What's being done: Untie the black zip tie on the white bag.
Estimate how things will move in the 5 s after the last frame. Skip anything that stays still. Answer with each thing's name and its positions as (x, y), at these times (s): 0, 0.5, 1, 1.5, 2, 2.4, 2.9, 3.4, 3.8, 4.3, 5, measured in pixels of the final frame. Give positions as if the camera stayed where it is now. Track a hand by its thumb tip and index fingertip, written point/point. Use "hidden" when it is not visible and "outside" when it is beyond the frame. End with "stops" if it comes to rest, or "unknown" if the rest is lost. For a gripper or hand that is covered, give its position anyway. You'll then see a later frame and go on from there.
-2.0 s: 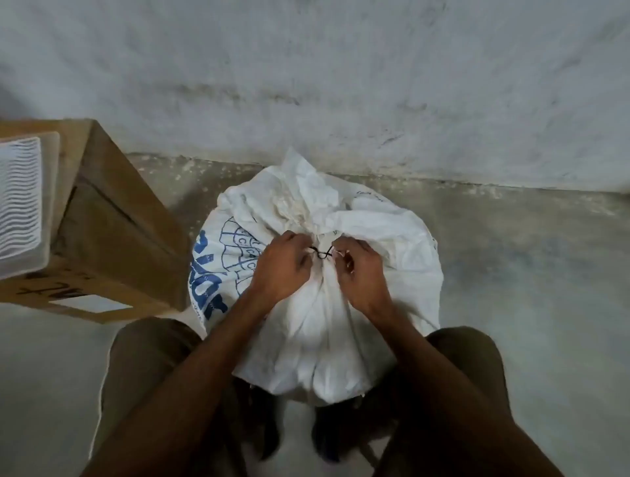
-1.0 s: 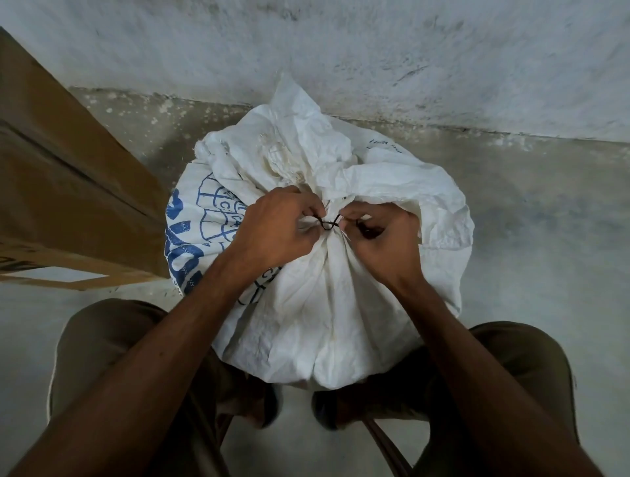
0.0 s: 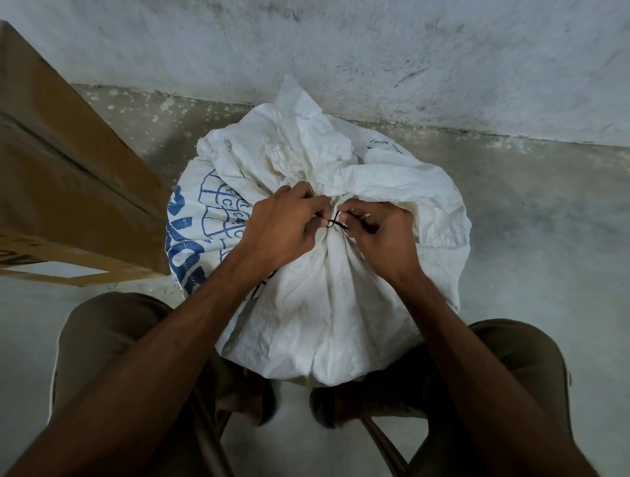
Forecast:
left hand: (319, 219)/(327, 216) (322, 220)/(327, 214) (332, 229)/(332, 223) (336, 228)/(331, 223) (325, 236)/(326, 228) (319, 224)/(320, 213) (333, 232)/(327, 217) (332, 227)/(334, 218) (335, 210)/(324, 207) (334, 224)/(325, 211) (332, 229)/(333, 220)
right hand: (347, 215)/(341, 216) (345, 219)/(340, 221) (345, 225)/(340, 221) (347, 224)/(341, 228) (344, 228)/(342, 234) (344, 228)/(343, 235) (343, 228)/(342, 232) (346, 224)/(342, 227) (350, 231)/(349, 241) (357, 237)/(351, 244) (344, 234)/(339, 233)

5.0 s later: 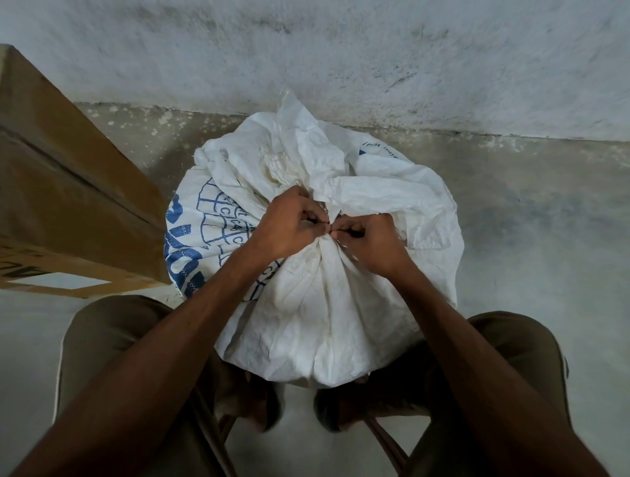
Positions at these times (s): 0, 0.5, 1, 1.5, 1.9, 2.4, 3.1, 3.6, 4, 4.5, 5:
black zip tie: (331, 227) (328, 227) (330, 229) (325, 225) (318, 222) (315, 217) (316, 217) (318, 221) (320, 215) (326, 212) (324, 208)
left hand: (326, 230)/(327, 221) (318, 226)/(320, 220) (322, 225)/(326, 220) (294, 209)/(292, 209) (269, 214)/(286, 210) (304, 215)/(316, 208) (303, 220)/(314, 213) (310, 227)/(315, 219) (311, 219)/(307, 218) (312, 213)/(312, 212) (310, 205)/(304, 206)
right hand: (338, 234)/(333, 233) (336, 232)/(332, 239) (339, 233)/(336, 235) (341, 232)/(345, 240) (334, 228)/(338, 240) (327, 225)/(327, 225) (329, 227)/(326, 233) (329, 227)/(331, 238) (332, 222)/(333, 232) (333, 220)/(344, 234) (333, 217)/(334, 227)

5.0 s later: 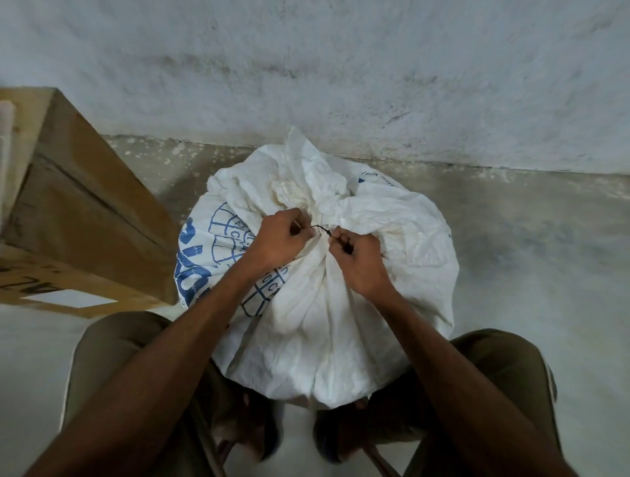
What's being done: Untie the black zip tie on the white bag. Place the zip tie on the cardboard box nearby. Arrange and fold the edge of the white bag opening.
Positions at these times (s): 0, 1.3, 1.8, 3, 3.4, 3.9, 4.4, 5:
black zip tie: (326, 231) (345, 282) (235, 249) outside outside outside outside outside
left hand: (313, 228)/(307, 229) (267, 256)/(269, 251) (216, 291)/(217, 269) outside outside outside (215, 279)/(226, 269) (321, 259)/(311, 263)
right hand: (334, 239)/(335, 248) (351, 285)/(351, 287) (205, 187)/(202, 196) outside outside (13, 175)/(5, 172) (254, 268)/(244, 259) (333, 274)/(339, 270)

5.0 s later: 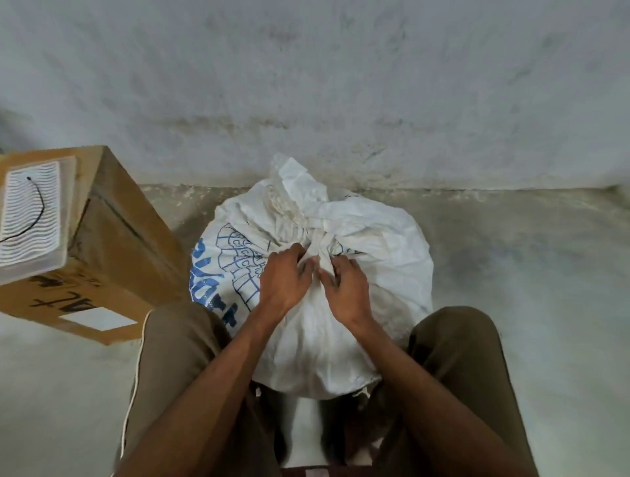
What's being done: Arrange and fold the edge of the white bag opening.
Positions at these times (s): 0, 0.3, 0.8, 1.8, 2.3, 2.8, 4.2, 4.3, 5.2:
white woven sack with blue print: (312, 285) (310, 284) (316, 311) (316, 304) (311, 294) (310, 291) (319, 282) (316, 287) (318, 297)
left hand: (311, 257)/(303, 262) (282, 252)/(279, 235) (330, 335)/(317, 300) (304, 297)/(242, 264) (319, 231)/(300, 224) (296, 273)/(293, 247) (240, 163)/(225, 173) (200, 144)/(193, 154) (278, 193)/(252, 152)
right hand: (322, 269)/(327, 267) (337, 264)/(340, 261) (338, 327)/(330, 311) (373, 294)/(434, 258) (352, 288)/(347, 282) (359, 254)/(366, 257) (434, 188)/(433, 170) (461, 187)/(457, 164) (363, 190)/(392, 142)

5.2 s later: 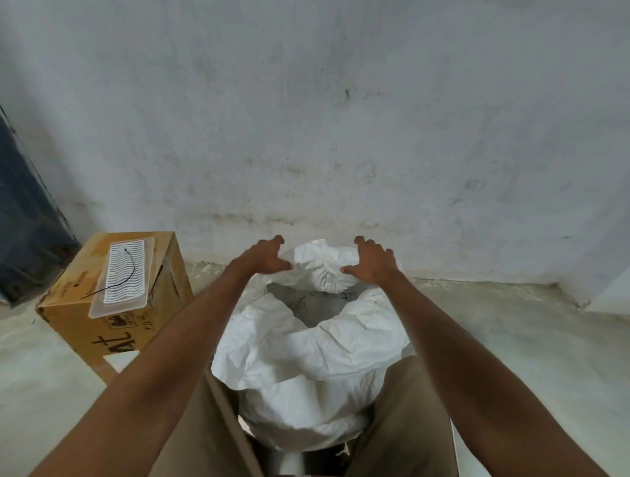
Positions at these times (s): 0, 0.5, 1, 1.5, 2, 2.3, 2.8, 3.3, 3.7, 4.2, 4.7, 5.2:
white woven sack with blue print: (311, 342) (310, 334) (309, 346) (310, 337) (309, 320) (307, 316) (311, 326) stops
left hand: (293, 267)/(279, 243) (292, 252)/(288, 243) (294, 234)/(277, 239) (271, 217)/(286, 213) (302, 194)/(297, 206) (284, 194)/(295, 197) (313, 222)/(303, 223) (315, 216)/(312, 212) (284, 221)/(285, 224) (299, 212)/(297, 215) (332, 228)/(327, 217) (335, 222)/(328, 220)
right hand: (342, 269)/(359, 243) (348, 259)/(357, 249) (353, 243)/(369, 245) (362, 217)/(362, 220) (358, 211)/(354, 206) (350, 215)/(342, 209) (343, 218)/(351, 229) (345, 224)/(353, 234) (341, 211)/(348, 208) (363, 220)/(368, 230) (358, 217)/(363, 220) (367, 221)/(371, 230)

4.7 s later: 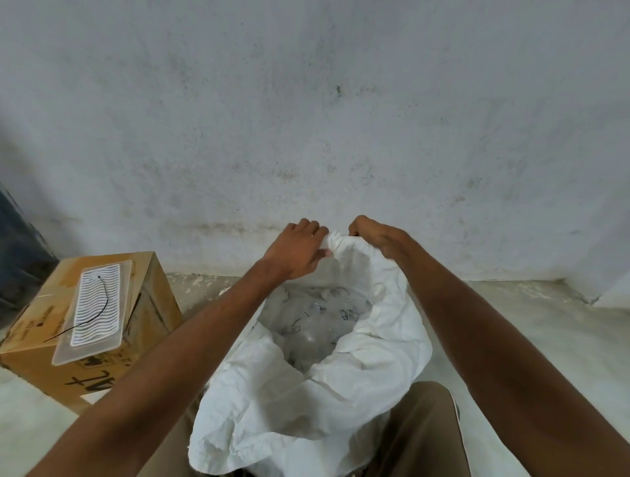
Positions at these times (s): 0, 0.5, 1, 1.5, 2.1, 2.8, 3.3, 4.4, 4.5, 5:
white woven sack with blue print: (311, 364) (314, 359) (313, 363) (325, 361) (335, 369) (317, 406) (325, 410) (315, 402) (316, 402) (325, 373)
left hand: (327, 248)/(321, 235) (331, 240)/(323, 236) (342, 253)/(331, 252) (343, 240)/(356, 230) (405, 249)/(420, 232) (355, 318)/(341, 307) (304, 355)/(279, 335) (201, 326)/(212, 306) (195, 325)/(209, 309) (204, 324)/(221, 315)
right hand: (356, 235)/(363, 239) (367, 237)/(371, 247) (398, 283)/(406, 277) (405, 271)/(423, 273) (469, 287)/(475, 288) (423, 238)/(480, 211) (418, 308)/(409, 294) (254, 348)/(270, 338) (232, 321)/(264, 335) (272, 293)/(268, 260)

